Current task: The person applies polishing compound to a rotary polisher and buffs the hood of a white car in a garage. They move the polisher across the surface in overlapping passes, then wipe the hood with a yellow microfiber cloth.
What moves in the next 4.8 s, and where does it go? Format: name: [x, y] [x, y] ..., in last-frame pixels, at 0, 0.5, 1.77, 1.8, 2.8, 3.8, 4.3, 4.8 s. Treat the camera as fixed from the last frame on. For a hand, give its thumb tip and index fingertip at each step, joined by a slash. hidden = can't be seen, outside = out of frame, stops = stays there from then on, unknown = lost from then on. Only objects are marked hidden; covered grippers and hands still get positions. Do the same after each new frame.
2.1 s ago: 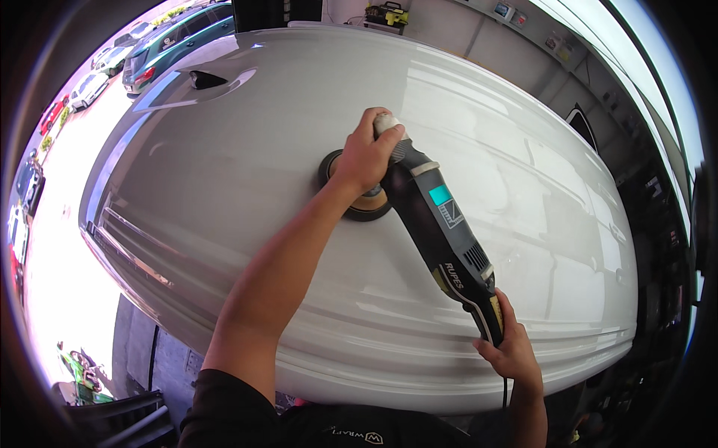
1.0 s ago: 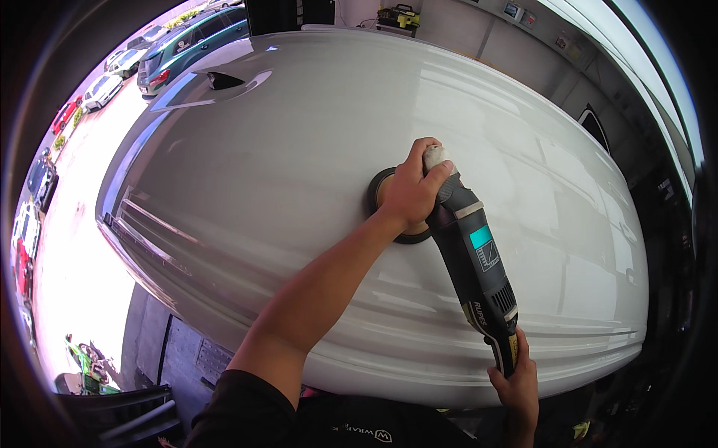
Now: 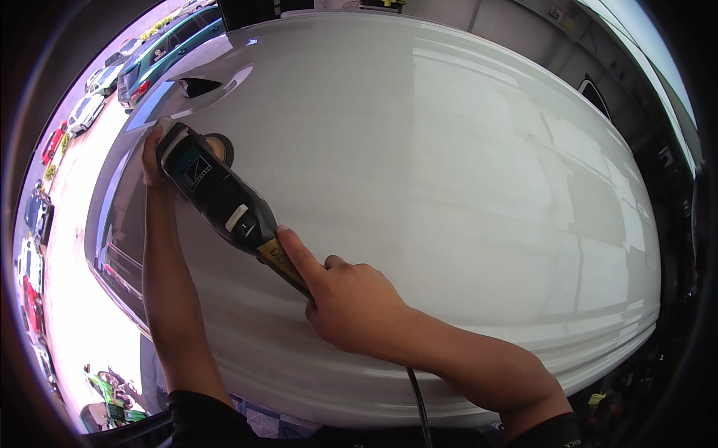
black rotary polisher: [211, 188] [581, 272] [263, 198] [257, 195] [457, 273] [590, 267] [378, 294] [184, 268]
left hand: [163, 128]/[186, 127] [573, 187]/[565, 169] [175, 142]/[194, 130] [173, 142]/[193, 130] [390, 143]/[388, 139] [578, 175]/[561, 167] [276, 180]/[285, 170] [131, 183]/[147, 187]
right hand: [318, 306]/[293, 229] [571, 399]/[589, 355] [425, 290]/[370, 220] [419, 284]/[360, 216] [507, 406]/[519, 336] [597, 378]/[601, 343] [476, 413]/[479, 340] [280, 397]/[276, 336]

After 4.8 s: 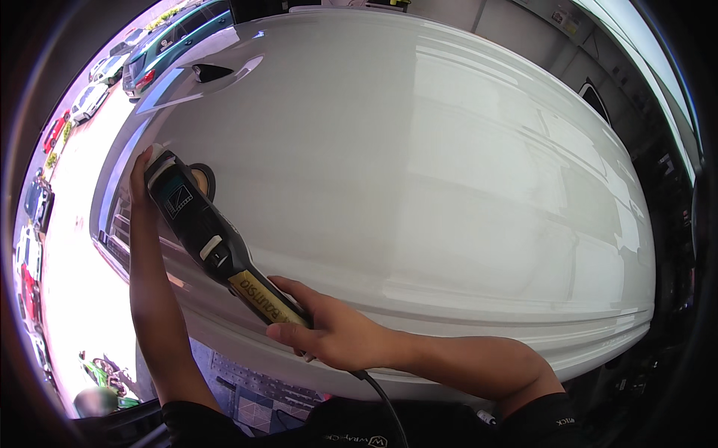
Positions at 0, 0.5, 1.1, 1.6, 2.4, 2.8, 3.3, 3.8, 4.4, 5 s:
black rotary polisher: [194, 218] [297, 229] [238, 248] [446, 305] [549, 319] [492, 290] [511, 290] [570, 300] [375, 224] [213, 176]
left hand: [150, 147]/[165, 152] [234, 121]/[249, 129] [191, 148]/[202, 155] [415, 164]/[411, 159] [535, 236]/[531, 222] [414, 208]/[419, 194] [434, 225]/[435, 209] [539, 250]/[532, 236] [247, 182]/[260, 171] [143, 177]/[148, 163]
right hand: [269, 331]/[272, 282] [404, 383]/[390, 329] [321, 393]/[315, 348] [466, 427]/[461, 396] [557, 394]/[573, 378] [558, 362]/[571, 339] [573, 349]/[584, 328] [597, 349]/[607, 337] [521, 281]/[524, 253] [357, 184]/[354, 154]

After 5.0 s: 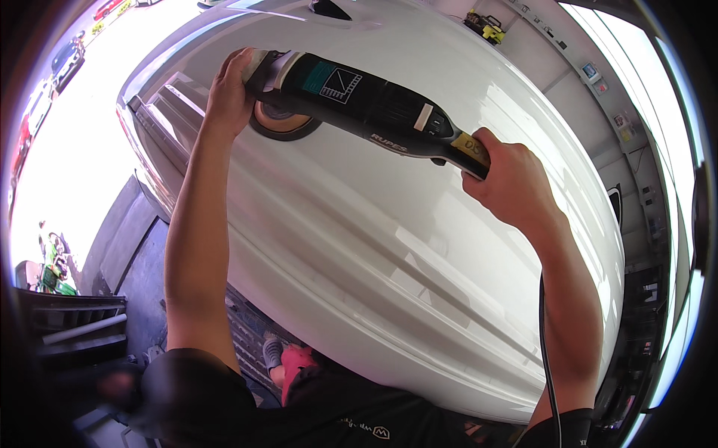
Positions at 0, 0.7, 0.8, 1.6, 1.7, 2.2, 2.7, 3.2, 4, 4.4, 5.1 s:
black rotary polisher: [342, 95] [565, 336] [564, 338] [487, 221] [524, 262] [562, 343] [421, 164] [548, 293] [517, 245] [538, 304] [297, 117]
left hand: [246, 56]/[254, 47] [562, 286]/[552, 272] [562, 284]/[553, 272] [400, 141]/[402, 135] [471, 193]/[462, 182] [575, 281]/[565, 275] [359, 53]/[363, 59] [342, 259]/[329, 220] [314, 243]/[307, 208] [266, 227]/[250, 192] [317, 42]/[305, 32]
right hand: [472, 175]/[476, 151] [576, 389]/[585, 381] [572, 391]/[582, 383] [559, 291]/[566, 272] [571, 322]/[579, 307] [550, 410]/[563, 403] [476, 290]/[490, 271] [516, 392]/[528, 387] [489, 358]/[506, 349] [489, 404]/[501, 400] [278, 269]/[310, 260]

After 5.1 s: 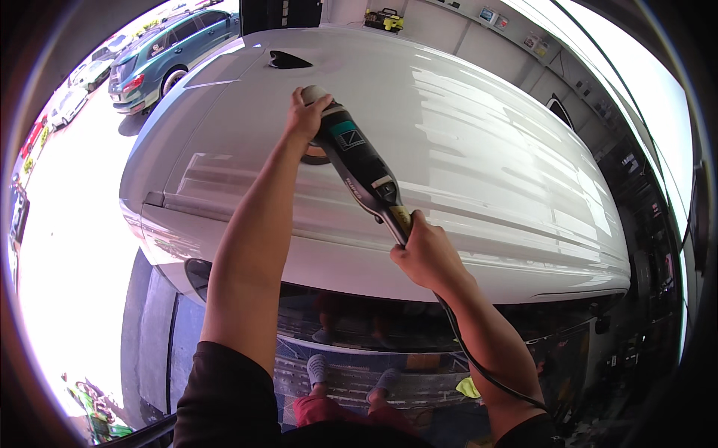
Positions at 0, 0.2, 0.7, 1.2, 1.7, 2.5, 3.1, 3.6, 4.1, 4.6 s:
black rotary polisher: [352, 151] [286, 143] [485, 200] [482, 208] [246, 211] [186, 227] [282, 258] [427, 281] [519, 300] [389, 280]
left hand: [330, 95]/[302, 89] [257, 94]/[248, 86] [469, 142]/[454, 126] [469, 148]/[447, 130] [212, 139]/[211, 129] [154, 161]/[160, 154] [256, 174]/[256, 153] [438, 199]/[431, 176] [544, 238]/[537, 219] [391, 188]/[387, 168]
right hand: [399, 247]/[413, 232] [342, 224]/[353, 210] [508, 294]/[518, 287] [502, 306]/[508, 295] [305, 321]/[316, 293] [241, 325]/[247, 294] [327, 374]/[338, 339] [414, 390]/[425, 361] [484, 380]/[487, 369] [389, 390]/[398, 361]

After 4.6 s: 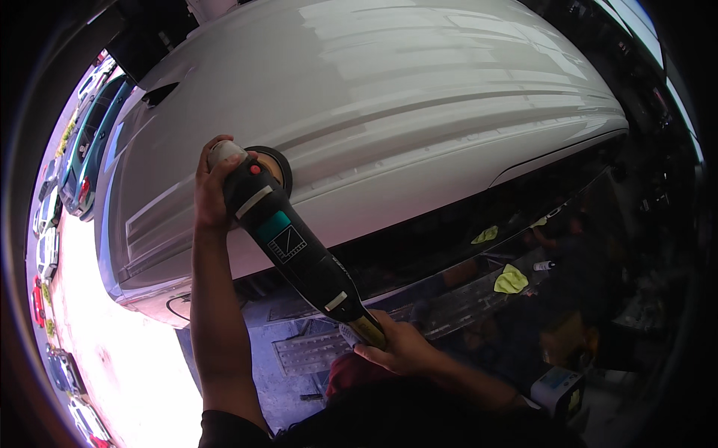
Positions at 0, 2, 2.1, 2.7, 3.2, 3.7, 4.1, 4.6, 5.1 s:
black rotary polisher: [285, 241] [515, 159] [501, 162] [517, 160] [448, 188] [430, 193] [490, 169] [509, 162] [455, 185]
left hand: [234, 155]/[231, 136] [534, 97]/[522, 80] [518, 95]/[505, 77] [541, 101]/[528, 85] [467, 106]/[455, 86] [446, 106]/[431, 84] [524, 105]/[513, 86] [540, 107]/[532, 91] [492, 110]/[481, 90]
right hand: [356, 350]/[362, 313] [495, 249]/[494, 237] [485, 257]/[484, 241] [491, 251]/[494, 243] [435, 284]/[440, 267] [424, 290]/[430, 270] [457, 262]/[462, 250] [471, 249]/[475, 234] [425, 279]/[431, 262]

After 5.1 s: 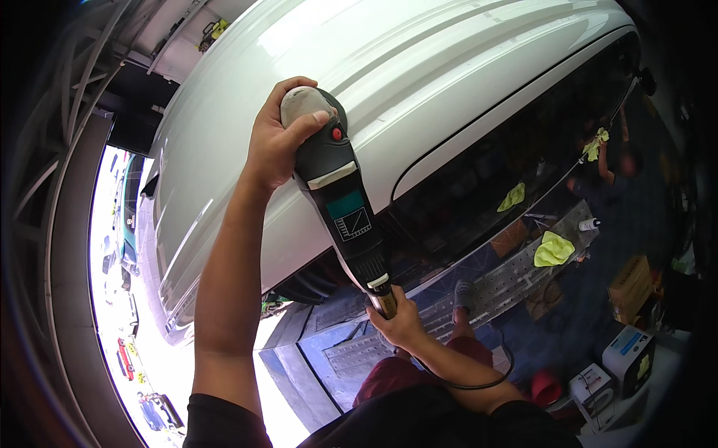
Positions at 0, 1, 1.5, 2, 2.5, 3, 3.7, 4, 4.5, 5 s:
black rotary polisher: [346, 215] [246, 297] [321, 247] [237, 309] [206, 327] [210, 323] [285, 268] [339, 215] [235, 276] [188, 317]
left hand: [325, 114]/[319, 87] [185, 252]/[179, 226] [258, 188]/[250, 152] [177, 277]/[171, 256] [159, 302]/[153, 283] [161, 295]/[154, 274] [216, 216]/[209, 186] [259, 168]/[254, 131] [177, 251]/[174, 233] [160, 310]/[157, 301]
right hand: [368, 310]/[381, 286] [307, 353]/[314, 333] [366, 328]/[374, 312] [301, 360]/[309, 342] [268, 367]/[273, 350] [273, 364]/[277, 346] [343, 333]/[351, 324] [404, 307]/[412, 291] [341, 340]/[342, 322] [245, 339]/[232, 322]

